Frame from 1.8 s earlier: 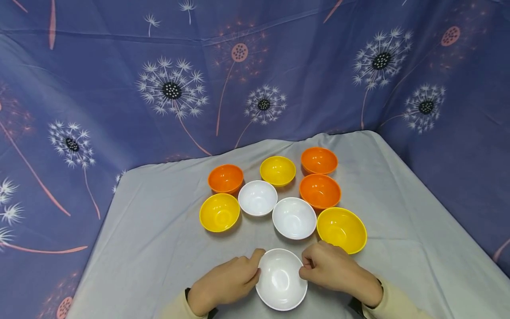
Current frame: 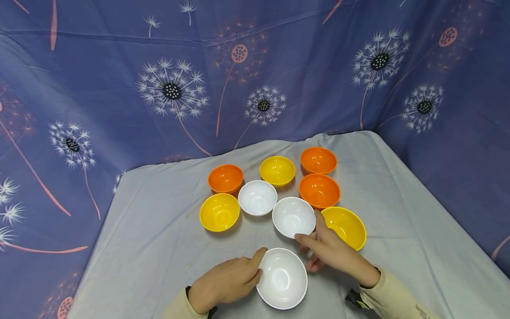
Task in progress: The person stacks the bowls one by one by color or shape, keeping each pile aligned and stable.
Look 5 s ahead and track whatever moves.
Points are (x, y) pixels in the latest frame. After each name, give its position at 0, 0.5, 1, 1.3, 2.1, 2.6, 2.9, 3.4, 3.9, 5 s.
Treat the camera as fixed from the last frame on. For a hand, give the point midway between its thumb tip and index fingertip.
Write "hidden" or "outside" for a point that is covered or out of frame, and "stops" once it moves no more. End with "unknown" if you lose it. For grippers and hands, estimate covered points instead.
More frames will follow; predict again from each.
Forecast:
white bowl: (281, 278) (279, 277) (280, 277) (280, 277) (279, 277) (279, 277) (279, 278) (278, 281) (278, 284) (274, 298)
white bowl: (294, 218) (289, 220) (287, 217) (287, 218) (287, 220) (291, 219) (291, 225) (291, 240) (292, 247) (285, 267)
left hand: (270, 268) (268, 266) (268, 266) (269, 266) (268, 265) (277, 271) (279, 282) (279, 278) (279, 276) (276, 279)
right hand: (307, 224) (308, 225) (301, 222) (301, 220) (305, 224) (309, 219) (306, 220) (303, 228) (305, 241) (297, 254)

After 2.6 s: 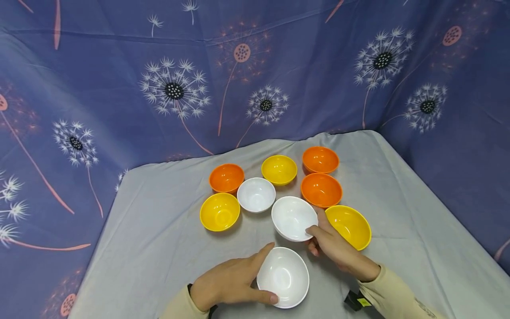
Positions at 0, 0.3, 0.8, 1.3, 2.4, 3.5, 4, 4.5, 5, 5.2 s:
white bowl: (283, 277) (283, 278) (282, 281) (282, 284) (278, 299) (280, 306) hidden hidden hidden hidden
white bowl: (294, 219) (294, 226) (295, 240) (295, 248) (289, 267) (284, 274) stops
left hand: (280, 272) (283, 283) (283, 279) (283, 276) (280, 280) (279, 282) (278, 283) (280, 281) (275, 276) (263, 248)
right hand: (313, 220) (310, 220) (307, 228) (308, 241) (301, 254) (293, 254) stops

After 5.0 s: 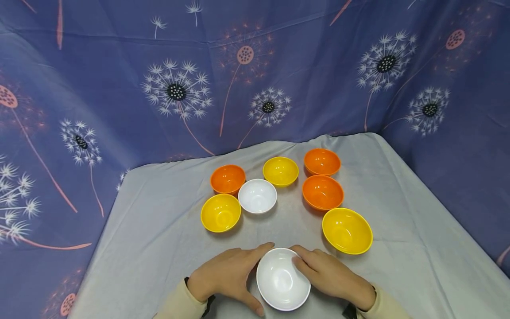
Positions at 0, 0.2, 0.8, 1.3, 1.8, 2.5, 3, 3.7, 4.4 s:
white bowl: (283, 279) (283, 278) (284, 280) (284, 280) (283, 280) (282, 280) (282, 280) (282, 281) (283, 297)
white bowl: (258, 197) (258, 197) (258, 197) (262, 198) (265, 204) (265, 203) (268, 203) (267, 215) (277, 243)
left hand: (276, 279) (265, 251) (252, 199) (254, 195) (256, 198) (253, 197) (255, 196) (260, 198) (273, 224)
right hand: (293, 260) (293, 260) (293, 260) (293, 260) (293, 261) (292, 261) (292, 261) (291, 261) (303, 233)

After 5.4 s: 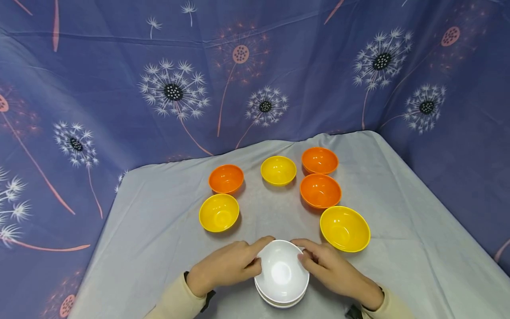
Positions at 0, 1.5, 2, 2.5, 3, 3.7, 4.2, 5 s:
yellow bowl: (345, 229) (345, 229) (345, 229) (345, 229) (344, 230) (341, 230) (344, 226) (315, 238)
left hand: (273, 257) (268, 263) (276, 261) (281, 277) (282, 282) stops
right hand: (297, 253) (296, 259) (300, 249) (361, 204) (359, 218) (363, 223) (367, 217) (331, 233)

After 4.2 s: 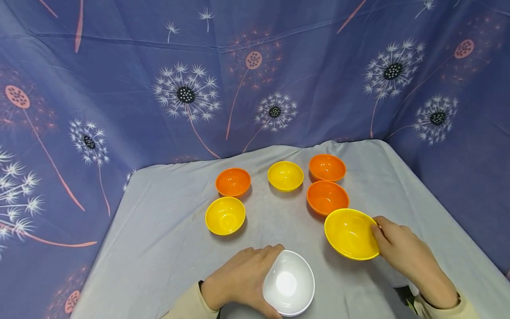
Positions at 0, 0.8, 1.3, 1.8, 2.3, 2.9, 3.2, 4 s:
white bowl: (288, 283) (288, 283) (284, 289) (279, 298) (278, 305) (287, 313) (288, 314) hidden
yellow bowl: (352, 234) (324, 245) (307, 260) (298, 268) (293, 273) (289, 278) (287, 279) (286, 281)
right hand: (377, 226) (340, 241) (322, 253) (313, 257) (303, 258) (300, 259) stops

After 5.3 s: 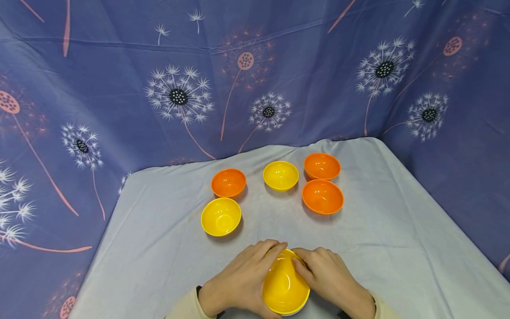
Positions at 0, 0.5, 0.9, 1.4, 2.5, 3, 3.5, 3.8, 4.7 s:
yellow bowl: (280, 175) (280, 175) (280, 175) (280, 175) (278, 175) (282, 176) (306, 180) (311, 193) (301, 253)
right hand: (295, 264) (295, 261) (310, 205) (295, 160) (295, 170) (300, 173) (315, 178) (319, 191) (309, 241)

